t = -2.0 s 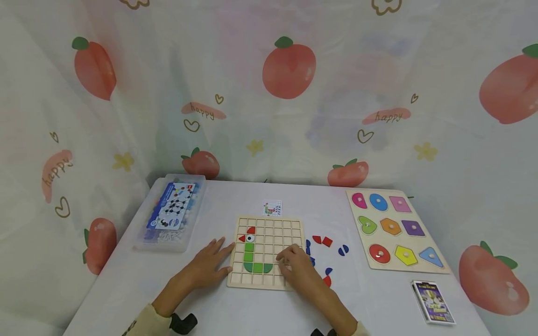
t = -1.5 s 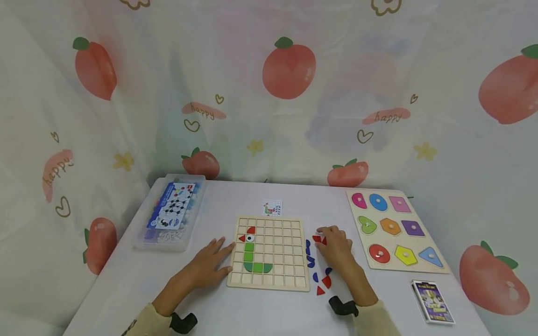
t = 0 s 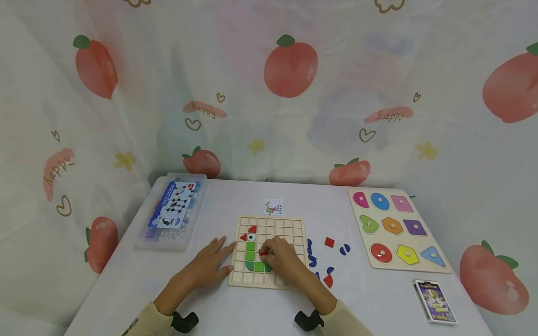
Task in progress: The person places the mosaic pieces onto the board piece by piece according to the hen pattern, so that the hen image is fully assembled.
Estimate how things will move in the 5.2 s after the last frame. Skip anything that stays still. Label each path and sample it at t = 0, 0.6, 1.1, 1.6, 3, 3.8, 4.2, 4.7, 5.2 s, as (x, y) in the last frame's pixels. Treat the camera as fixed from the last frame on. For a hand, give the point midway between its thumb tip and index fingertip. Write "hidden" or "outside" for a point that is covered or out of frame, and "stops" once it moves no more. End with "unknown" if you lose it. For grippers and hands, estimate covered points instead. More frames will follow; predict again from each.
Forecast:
red square mosaic piece: (330, 242) (330, 242) (330, 242) (330, 242) (320, 243) (273, 254) stops
right hand: (270, 254) (267, 255) (266, 256) (268, 256) (329, 245) (281, 254) (279, 258) (283, 256) (331, 274)

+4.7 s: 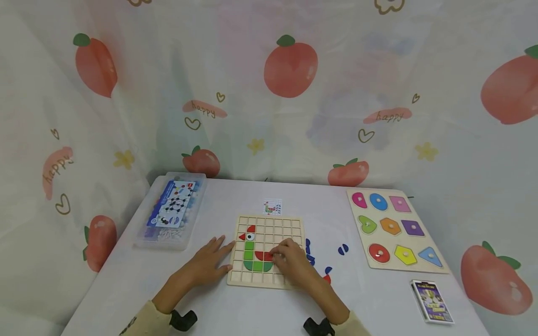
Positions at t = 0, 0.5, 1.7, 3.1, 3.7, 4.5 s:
red quarter-circle mosaic piece: (327, 279) (327, 279) (323, 275) (282, 259) (277, 256) (278, 256)
right hand: (282, 256) (329, 274) (329, 276) (289, 259) (285, 257) (313, 261)

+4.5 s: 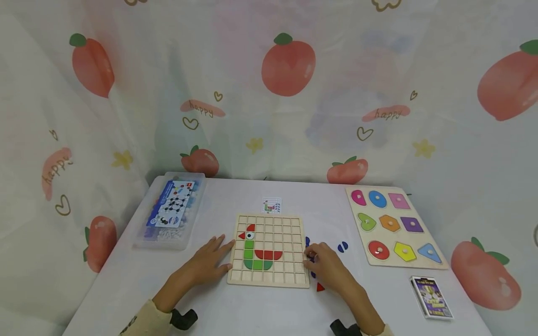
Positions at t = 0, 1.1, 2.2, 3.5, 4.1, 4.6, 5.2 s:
red triangle mosaic piece: (319, 287) (320, 289) (271, 273) (255, 277) stops
right hand: (312, 259) (329, 288) (277, 275) (266, 275) (308, 233) (316, 233) (320, 236)

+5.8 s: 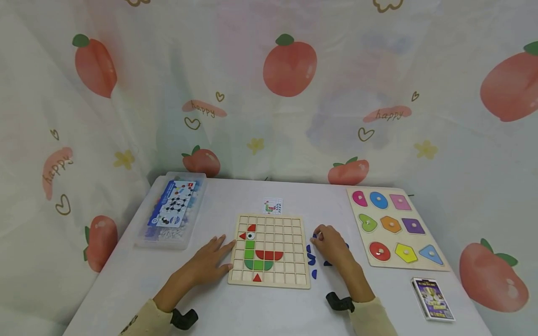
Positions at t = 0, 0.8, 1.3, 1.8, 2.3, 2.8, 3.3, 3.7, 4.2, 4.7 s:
blue semicircle mosaic piece: (316, 234) (283, 243) (281, 244) (279, 245) stops
right hand: (322, 237) (288, 246) (287, 246) (285, 246) (287, 244) (288, 245) (301, 237) (309, 238) (288, 245) (288, 245)

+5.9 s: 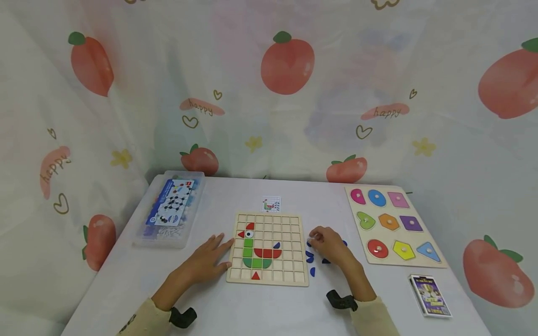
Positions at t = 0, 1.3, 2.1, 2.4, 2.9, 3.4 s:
blue semicircle mosaic piece: (309, 244) (316, 238) (317, 238) (309, 234) (289, 236) (286, 236)
right hand: (319, 239) (326, 236) (323, 240) (314, 235) (296, 237) (296, 236)

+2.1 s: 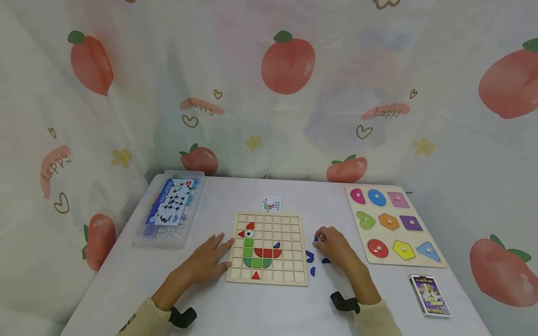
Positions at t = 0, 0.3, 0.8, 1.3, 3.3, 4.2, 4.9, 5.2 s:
blue semicircle mosaic piece: (317, 238) (309, 234) (289, 236) stops
blue semicircle mosaic piece: (340, 246) (340, 246) (340, 246) (340, 246) (330, 244) (307, 241) (287, 246) (286, 246)
right hand: (323, 240) (315, 235) (296, 236) (296, 236) (339, 243) (315, 241) (297, 245) (295, 245)

